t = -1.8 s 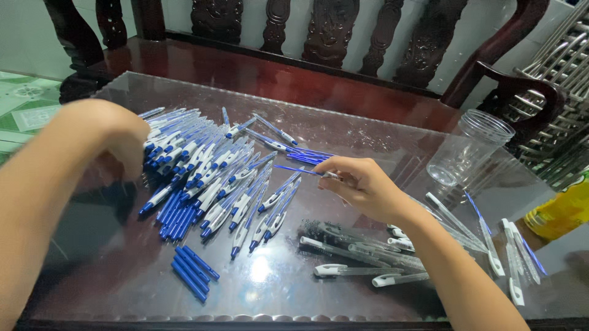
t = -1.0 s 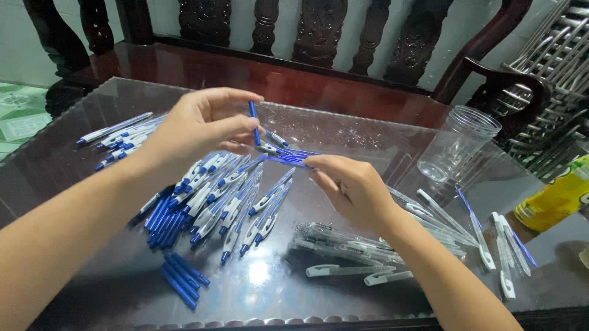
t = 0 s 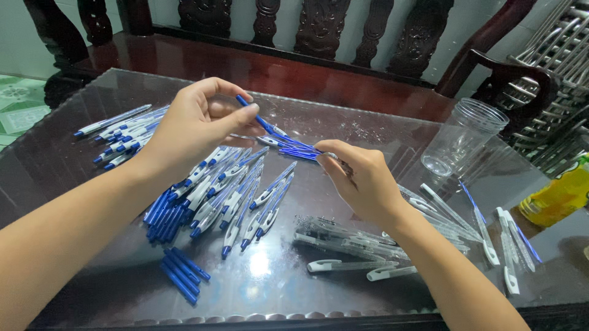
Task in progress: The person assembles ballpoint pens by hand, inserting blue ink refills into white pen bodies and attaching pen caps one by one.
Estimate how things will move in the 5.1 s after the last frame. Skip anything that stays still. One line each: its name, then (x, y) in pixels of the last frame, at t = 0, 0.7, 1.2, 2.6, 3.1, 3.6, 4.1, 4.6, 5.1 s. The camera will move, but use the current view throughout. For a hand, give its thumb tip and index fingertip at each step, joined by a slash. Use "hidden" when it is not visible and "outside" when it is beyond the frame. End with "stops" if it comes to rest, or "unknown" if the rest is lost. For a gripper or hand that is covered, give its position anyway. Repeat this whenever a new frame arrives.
clear pen body with white clip: (344, 166) (341, 165) (317, 158) hidden hidden hidden hidden hidden hidden
blue pen cap tube: (256, 115) (273, 133) (284, 149) hidden hidden hidden hidden hidden hidden
clear pen body with white clip: hidden hidden hidden hidden (385, 178) (323, 179) (317, 194) (322, 181) (323, 175)
left hand: (256, 112)/(251, 102) (270, 126)/(266, 139) (284, 157)/(282, 156) (239, 152)/(251, 171) (164, 154)/(174, 160) (257, 174)/(233, 165) (270, 193)/(246, 190) (259, 192)/(250, 193) (286, 194)/(276, 196)
right hand: (322, 160)/(316, 152) (319, 162)/(313, 152) (315, 167)/(307, 146) (313, 174)/(311, 134) (381, 176)/(380, 176) (306, 204)/(303, 190) (302, 220)/(313, 213) (305, 195)/(308, 196) (303, 190)/(303, 195)

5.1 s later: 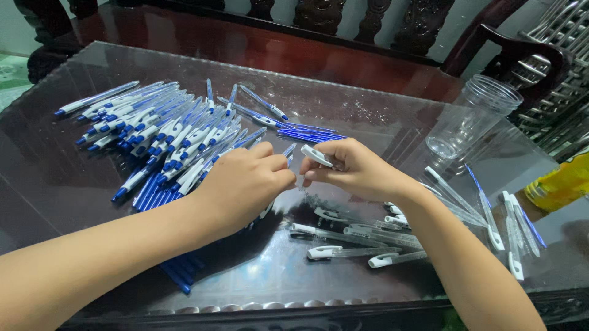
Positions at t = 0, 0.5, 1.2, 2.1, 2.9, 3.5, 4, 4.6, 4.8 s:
clear pen body with white clip: (327, 161) (328, 161) (324, 166) (324, 141) (379, 166) (379, 146) (376, 143) (357, 155) (355, 151)
left hand: (286, 181)/(275, 183) (293, 176)/(281, 176) (284, 158)/(276, 160) (287, 163)/(309, 129) (289, 184)/(286, 178) (285, 187)/(275, 183) (278, 176)/(279, 161) (264, 116)/(254, 148) (266, 113)/(260, 136)
right hand: (304, 177)/(304, 183) (311, 172)/(314, 178) (307, 175)/(303, 175) (313, 150)/(301, 140) (360, 186)/(374, 184) (347, 147)/(347, 147) (349, 143)/(346, 137) (321, 160)/(324, 158) (323, 160)/(325, 154)

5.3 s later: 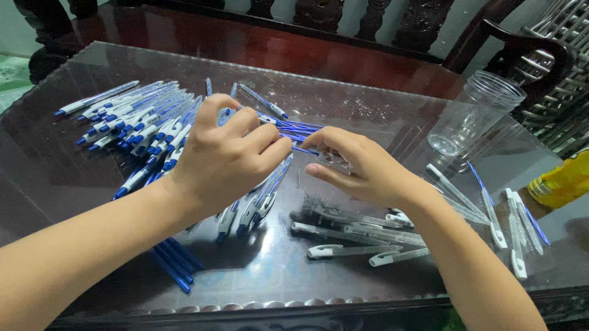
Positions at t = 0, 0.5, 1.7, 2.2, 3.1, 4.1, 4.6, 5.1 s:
clear pen body with white clip: (341, 160) (345, 155) (344, 164) (347, 153) (349, 147) (326, 143) (314, 148) (309, 152)
thin blue ink refill: (305, 150) (293, 150) (287, 164) (293, 145) (305, 132) hidden hidden hidden
blue pen cap tube: hidden hidden (233, 105) (259, 119) (270, 119) (293, 138) (286, 146) (279, 154)
left hand: (262, 124)/(263, 155) (138, 190)/(135, 192) (229, 141)/(262, 86) (271, 130)/(274, 107) (256, 112)/(267, 109) (279, 136)/(283, 145) (284, 151)/(271, 151) (283, 157)/(272, 152)
right hand: (308, 170)/(304, 151) (319, 156)/(315, 152) (313, 167)/(308, 164) (319, 153)/(317, 149) (330, 139)/(320, 136) (322, 145)/(308, 128) (315, 151)/(307, 133) (313, 154)/(303, 144)

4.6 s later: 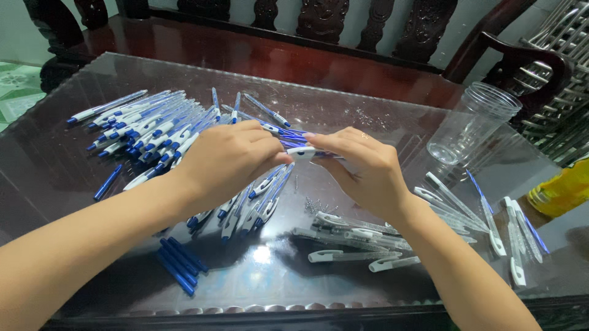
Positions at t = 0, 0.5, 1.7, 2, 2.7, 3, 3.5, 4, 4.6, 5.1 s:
clear pen body with white clip: (454, 199) (454, 199) (441, 184) (365, 139) (327, 168) (335, 163) (332, 167) (373, 136) (370, 153) (364, 148)
left hand: (286, 156)/(274, 156) (285, 162)/(274, 157) (208, 127)/(174, 116) (244, 141)/(217, 134) (289, 191)/(279, 183) (282, 162)/(279, 163) (292, 164)/(292, 167) (292, 160)/(292, 154) (280, 172)/(279, 167) (278, 175)/(275, 170)
right hand: (316, 156)/(308, 139) (313, 159)/(304, 150) (454, 179)/(451, 182) (364, 148)/(363, 150) (305, 177)/(302, 172) (307, 172)/(303, 170) (300, 175)/(288, 166) (340, 136)/(355, 157) (344, 154)/(346, 152) (354, 156)/(356, 151)

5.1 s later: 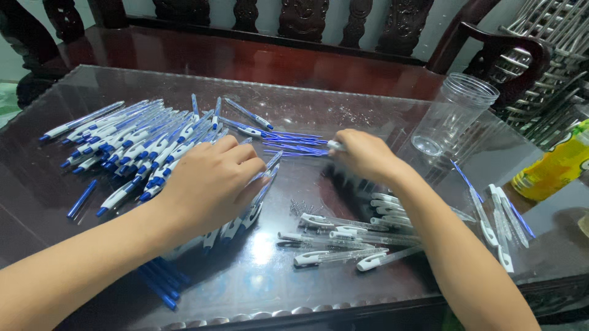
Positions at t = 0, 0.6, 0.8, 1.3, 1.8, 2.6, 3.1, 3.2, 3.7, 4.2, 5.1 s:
clear pen body with white clip: (342, 147) (337, 157) (336, 161) (334, 159) (316, 166) (313, 173) (313, 171) (313, 162) (320, 154) stops
thin blue ink refill: hidden (290, 176) (297, 173) (283, 147) (284, 158) (272, 172) (271, 169) (272, 158) (274, 151) (268, 155) hidden
blue pen cap tube: (82, 200) (82, 200) (82, 200) (82, 200) (82, 200) hidden hidden hidden (237, 158) (227, 161) (260, 147)
left hand: (257, 180)/(254, 175) (266, 176)/(265, 176) (278, 177)/(277, 175) (249, 134)/(250, 135) (266, 160)/(264, 140) (82, 199)/(67, 195) (103, 169)/(96, 160) (141, 165)/(130, 164) (223, 166)/(218, 170) (228, 166)/(222, 169) (242, 147)/(232, 148)
right hand: (336, 154)/(339, 149) (320, 168)/(310, 169) (311, 176)/(317, 180) (317, 169)/(296, 169) (303, 164)/(278, 156) (295, 178)/(282, 174) (294, 175)/(280, 171) (297, 165)/(282, 159) (300, 156)/(285, 151) (295, 162)/(280, 156) (297, 152)/(283, 151)

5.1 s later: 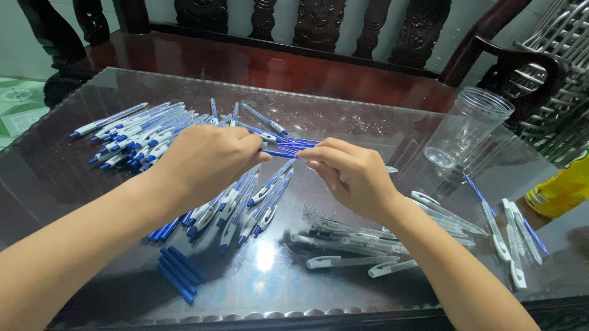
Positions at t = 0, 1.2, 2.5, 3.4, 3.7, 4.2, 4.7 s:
clear pen body with white clip: (333, 163) (309, 171) hidden hidden hidden hidden hidden
blue pen cap tube: (278, 154) (286, 172) hidden hidden hidden hidden hidden
clear pen body with white clip: (442, 209) (442, 209) (351, 163) (324, 189) (325, 184) (333, 167) (326, 175)
left hand: (260, 152)/(250, 154) (285, 170)/(269, 174) (235, 157)/(215, 158) (233, 165)/(229, 172) (236, 166)/(231, 175) (236, 171)/(231, 179) (272, 191)/(264, 182)
right hand: (313, 160)/(299, 158) (300, 174)/(293, 158) (350, 177)/(331, 169) (309, 198)/(309, 199) (311, 192)/(308, 191) (318, 177)/(316, 171) (317, 185)/(311, 177)

